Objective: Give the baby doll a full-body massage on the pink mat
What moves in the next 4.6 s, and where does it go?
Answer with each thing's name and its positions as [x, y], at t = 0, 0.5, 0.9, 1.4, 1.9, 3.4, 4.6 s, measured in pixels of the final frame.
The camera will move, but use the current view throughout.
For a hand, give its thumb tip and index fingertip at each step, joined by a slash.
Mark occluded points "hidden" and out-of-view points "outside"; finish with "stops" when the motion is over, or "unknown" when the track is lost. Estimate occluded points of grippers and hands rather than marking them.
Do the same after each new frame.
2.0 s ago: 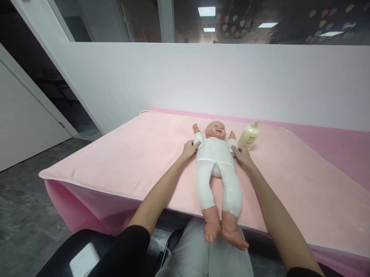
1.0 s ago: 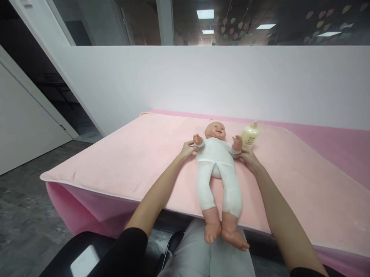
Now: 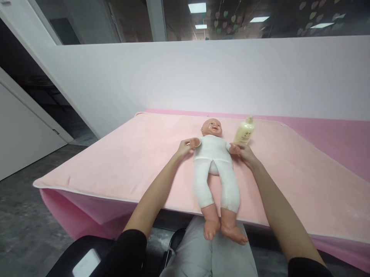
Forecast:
left hand: [197, 146]/[197, 143] [198, 140]/[196, 144] [197, 147]/[198, 142] [195, 139]/[193, 142] [195, 146]/[197, 143] [169, 136]/[164, 134] [200, 148]/[207, 145]

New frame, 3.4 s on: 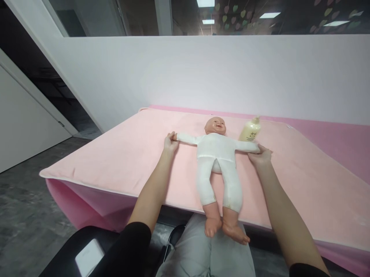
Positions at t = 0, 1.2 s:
left hand: [173, 133]/[168, 130] [204, 147]/[211, 143]

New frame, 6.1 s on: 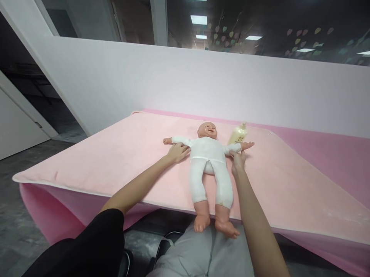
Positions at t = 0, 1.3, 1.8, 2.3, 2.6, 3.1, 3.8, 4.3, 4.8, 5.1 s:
left hand: [189, 150]/[188, 152] [192, 145]/[189, 143] [190, 137]/[189, 140] [172, 137]/[164, 133] [191, 156]/[192, 148] [203, 197]/[213, 198] [198, 162]/[200, 158] [199, 156]/[198, 146] [204, 171]/[204, 162] [206, 203]/[210, 192]
right hand: [229, 152]/[242, 143] [226, 151]/[226, 148] [222, 150]/[222, 150] [232, 149]/[236, 145] [234, 148]/[237, 143] [234, 150]/[237, 146] [239, 144]/[240, 142] [219, 152]/[213, 142] [224, 146]/[226, 141] [233, 147]/[237, 145]

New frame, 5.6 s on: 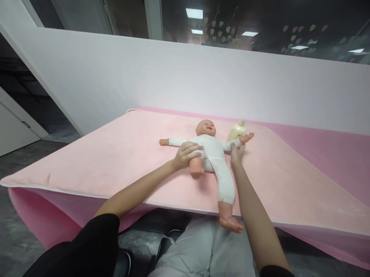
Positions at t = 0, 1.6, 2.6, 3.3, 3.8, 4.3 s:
left hand: [199, 159]/[201, 154] [204, 171]/[206, 172] [202, 162]/[200, 159] [208, 186]/[213, 187] [199, 149]/[194, 139] [201, 151]/[197, 139]
right hand: [232, 144]/[238, 138] [236, 144]/[245, 137] [221, 148]/[220, 138] [236, 146]/[236, 144] [227, 146]/[228, 141] [221, 151]/[214, 142]

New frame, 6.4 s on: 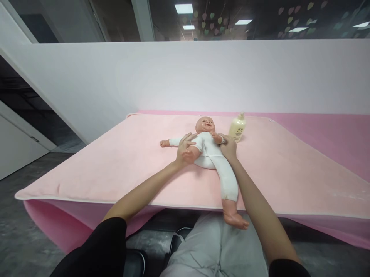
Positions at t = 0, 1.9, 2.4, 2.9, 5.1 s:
left hand: [202, 154]/[195, 144] [203, 170]/[202, 164] [199, 154]/[200, 144] [202, 158]/[201, 145] unknown
right hand: [222, 144]/[217, 136] [230, 141]/[231, 138] [224, 144]/[220, 136] [227, 142]/[226, 137] [224, 143]/[222, 136]

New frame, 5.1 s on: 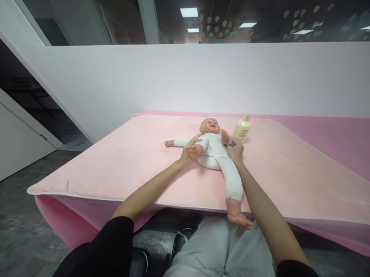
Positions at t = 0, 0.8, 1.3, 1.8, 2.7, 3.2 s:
right hand: [228, 144]/[227, 138] [234, 142]/[236, 141] [242, 143]/[242, 142] [251, 154]/[247, 153] [229, 163]/[237, 151] [241, 183]/[269, 172]

